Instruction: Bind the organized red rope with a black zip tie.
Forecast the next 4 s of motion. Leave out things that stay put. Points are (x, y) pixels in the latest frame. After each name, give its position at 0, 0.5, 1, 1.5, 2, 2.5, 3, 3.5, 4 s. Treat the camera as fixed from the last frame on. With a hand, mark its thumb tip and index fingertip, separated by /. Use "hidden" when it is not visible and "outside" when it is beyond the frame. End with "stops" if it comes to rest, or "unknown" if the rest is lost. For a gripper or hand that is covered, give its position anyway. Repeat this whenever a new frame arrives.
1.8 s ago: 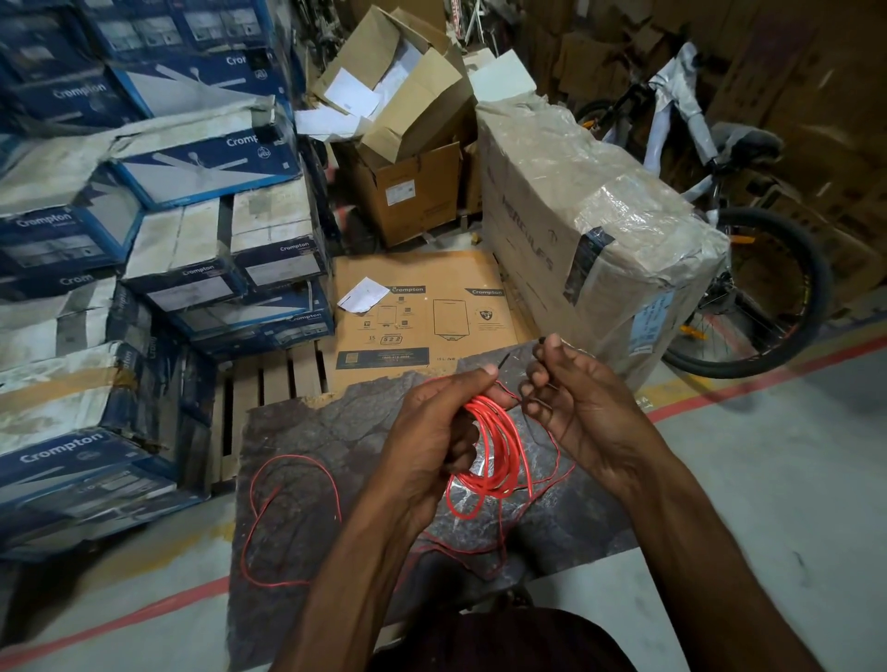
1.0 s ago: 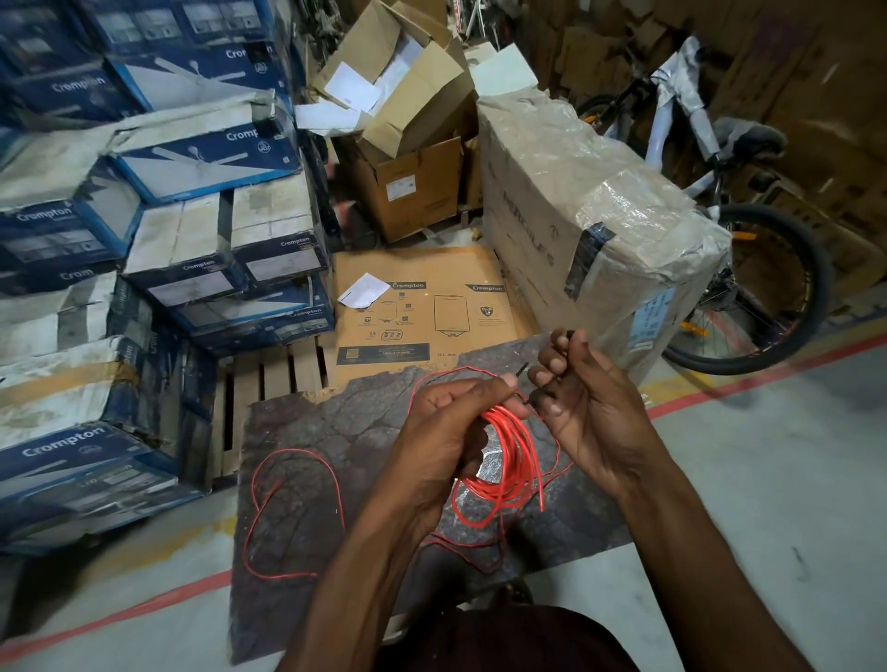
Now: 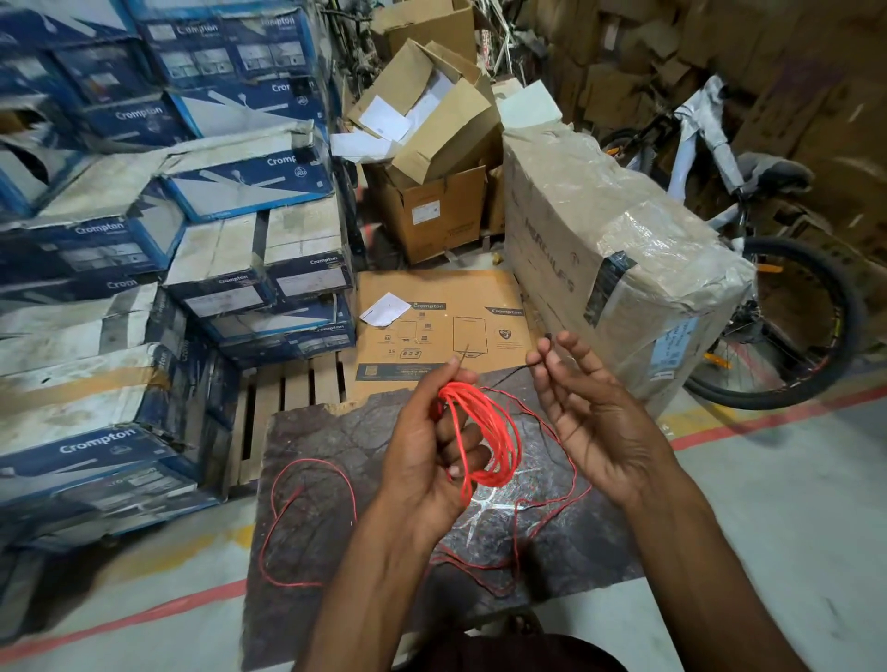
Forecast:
red rope: (489, 430) (502, 438) (506, 449) (509, 441) (509, 443) (515, 451) (512, 449) (508, 443) (508, 451)
black zip tie: (504, 377) (479, 354) (518, 366) (526, 362) (529, 369) (534, 373) (527, 371) (517, 369) (523, 373)
left hand: (459, 365)/(473, 387) (471, 364)/(489, 389) (511, 375)/(524, 396) (516, 366)/(526, 395) (517, 364)/(529, 397) (520, 369)/(534, 397) (514, 370)/(531, 396) (507, 363)/(523, 389) (521, 371)/(530, 405)
right hand: (549, 362)/(557, 336) (546, 349)/(542, 327) (540, 348)/(531, 333) (539, 352)/(540, 333) (540, 349)/(537, 331) (541, 353)/(540, 335) (534, 367)/(528, 342) (528, 364)/(521, 344) (533, 346)/(531, 360)

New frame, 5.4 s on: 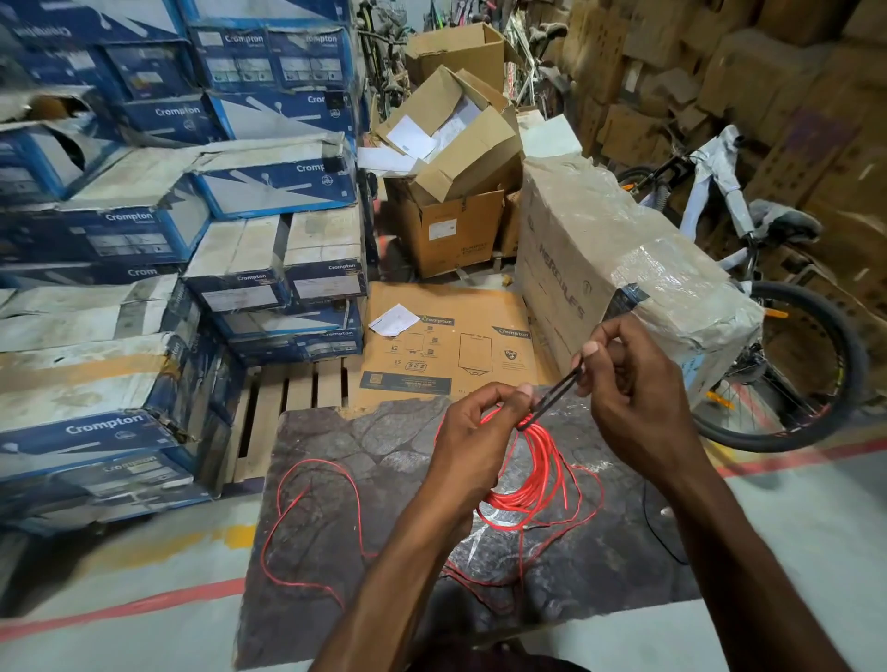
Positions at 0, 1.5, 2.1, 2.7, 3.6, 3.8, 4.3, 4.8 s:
red rope: (535, 471) (531, 474) (533, 466) (541, 452) (561, 414) (566, 417) (608, 392) (622, 391)
black zip tie: (552, 396) (557, 378) (542, 374) (556, 364) (551, 361) (551, 365) (591, 357) (605, 365)
left hand: (526, 387)/(533, 411) (539, 407)/(521, 414) (530, 409)/(519, 414) (538, 402)/(525, 410) (526, 376)/(546, 385) (534, 387)/(552, 385) (587, 373)/(592, 368) (604, 381)/(602, 377)
right hand: (589, 341)/(592, 352) (618, 315)/(612, 321) (570, 324)/(539, 330) (594, 305)/(571, 309) (580, 395)/(582, 372) (586, 395)/(585, 374) (626, 375)/(627, 359) (636, 373)/(633, 364)

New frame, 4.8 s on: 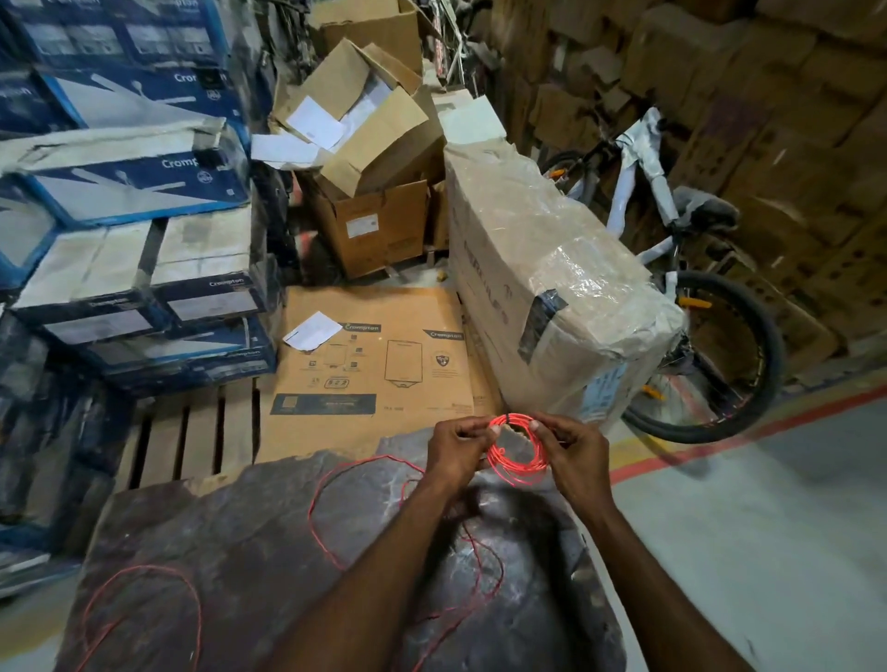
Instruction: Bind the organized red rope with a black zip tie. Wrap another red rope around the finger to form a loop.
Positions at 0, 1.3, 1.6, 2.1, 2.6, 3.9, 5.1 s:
red rope: (517, 446) (497, 470) stops
black zip tie: (504, 407) (492, 427) stops
red rope: (437, 610) (437, 610) (437, 610) (437, 610) (437, 610) outside outside
left hand: (497, 434)/(497, 427) (486, 477)/(479, 448) (485, 478)/(479, 449) (480, 452)/(476, 434) (359, 508)/(363, 498) outside outside
right hand: (532, 424)/(528, 414) (512, 475)/(512, 444) (511, 479)/(513, 446) (516, 466)/(514, 436) (452, 494)/(447, 483) outside outside

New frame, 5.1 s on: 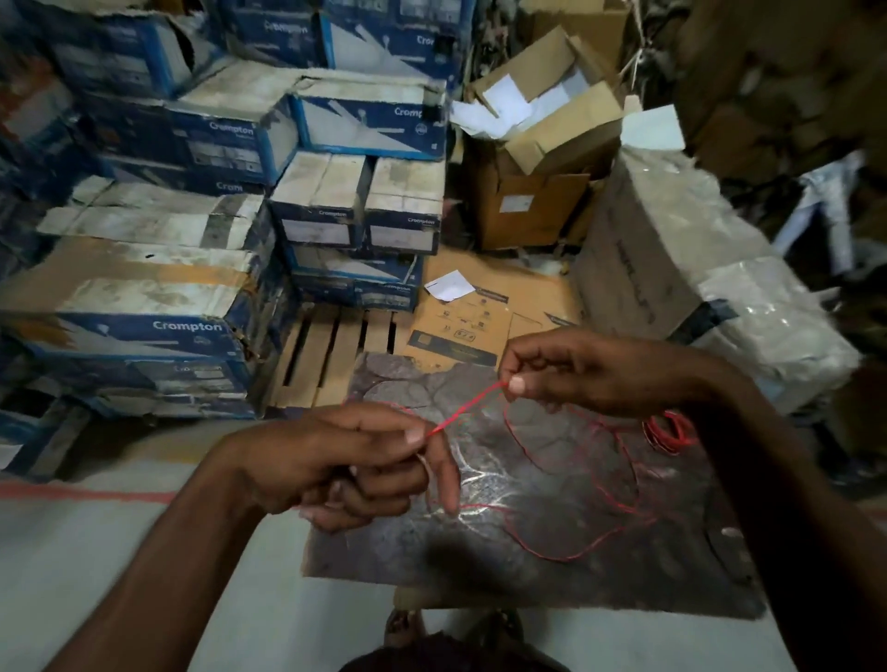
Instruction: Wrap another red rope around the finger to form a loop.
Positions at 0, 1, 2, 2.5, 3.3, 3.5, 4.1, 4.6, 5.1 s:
red rope: (468, 407) (507, 357) (598, 238) (523, 325) (566, 350) (529, 314) (502, 342) (560, 360) (529, 287)
left hand: (428, 438)/(455, 495) (549, 150)/(583, 148) (623, 231)/(674, 268) (645, 185)/(738, 164) (651, 340)/(677, 382) (639, 268)/(710, 309) (574, 180)/(582, 126) (642, 342)/(675, 366) (603, 218)/(665, 211)
right hand: (511, 381)/(512, 397) (536, 453)/(522, 476) (659, 283)/(636, 277) (619, 287)/(598, 323) (708, 274)/(708, 271) (692, 250)/(676, 266) (573, 440)/(568, 475) (742, 279)/(733, 277) (569, 339)/(550, 359)

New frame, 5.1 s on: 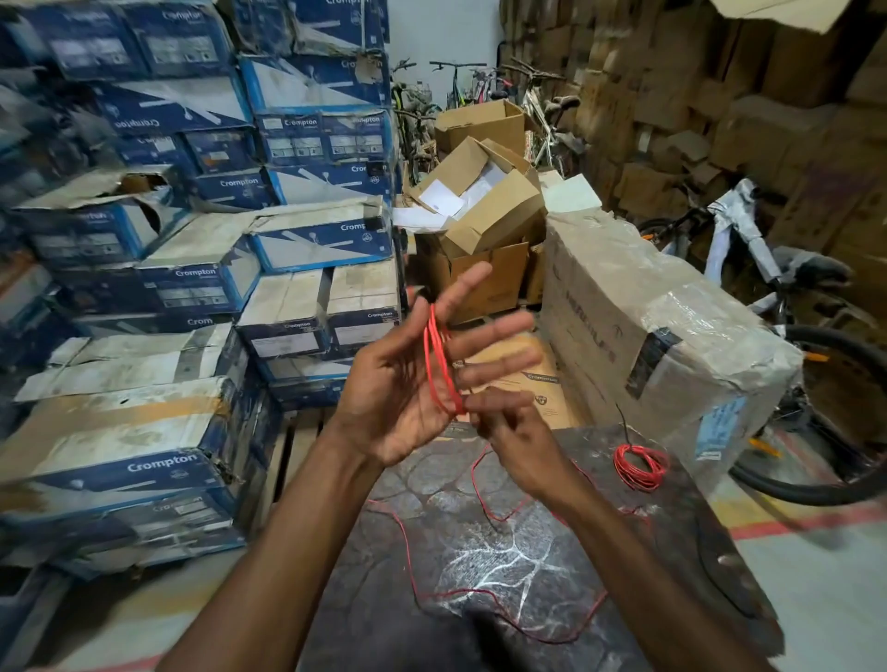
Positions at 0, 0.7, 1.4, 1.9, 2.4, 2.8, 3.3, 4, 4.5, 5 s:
red rope: (441, 363) (449, 373) (395, 274) (431, 322) (414, 345) (390, 313) (443, 388) (414, 313) (422, 334) (454, 472)
left hand: (441, 307)/(498, 289) (480, 364)/(492, 345) (380, 208)/(426, 182) (471, 325)/(479, 286) (427, 296)/(504, 290) (369, 245)/(416, 230) (476, 380)/(481, 378) (418, 245)/(494, 229) (475, 348)/(486, 306) (505, 432)/(571, 504)
right hand: (480, 402)/(462, 425) (539, 356)/(536, 371) (460, 382)/(460, 418) (512, 387)/(493, 399) (488, 292)/(476, 305) (486, 412)/(485, 450) (520, 393)/(508, 414) (469, 381)/(466, 433) (499, 424)/(491, 436) (544, 374)/(546, 393)

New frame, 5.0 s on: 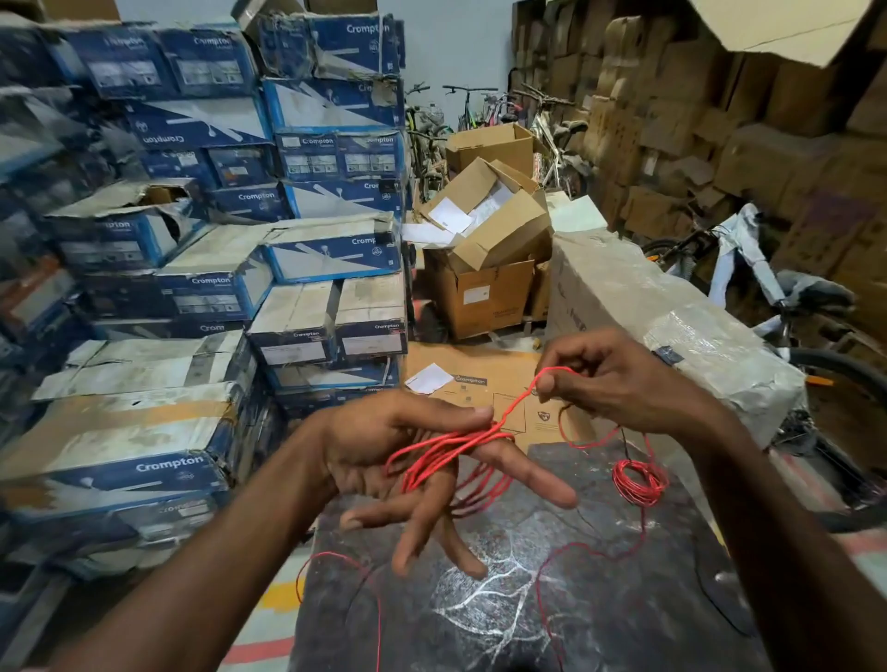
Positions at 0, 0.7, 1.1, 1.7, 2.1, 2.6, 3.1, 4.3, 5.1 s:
red rope: (452, 464) (447, 286) (453, 290) (462, 375) (488, 448) (452, 366) (456, 339) (431, 335) (455, 422)
left hand: (498, 426)/(558, 497) (457, 218)/(533, 206) (449, 232)/(501, 230) (500, 386)/(484, 414) (525, 418)/(544, 502) (472, 326)/(549, 328) (463, 283)/(514, 282) (438, 277)/(506, 272) (474, 393)/(503, 424)
right hand: (536, 377)/(539, 396) (477, 462)/(479, 475) (466, 508)/(463, 511) (576, 425)/(581, 440) (550, 400)/(546, 422) (548, 393)/(561, 429) (487, 486)/(487, 518) (480, 420)/(470, 454) (556, 324)/(546, 336)

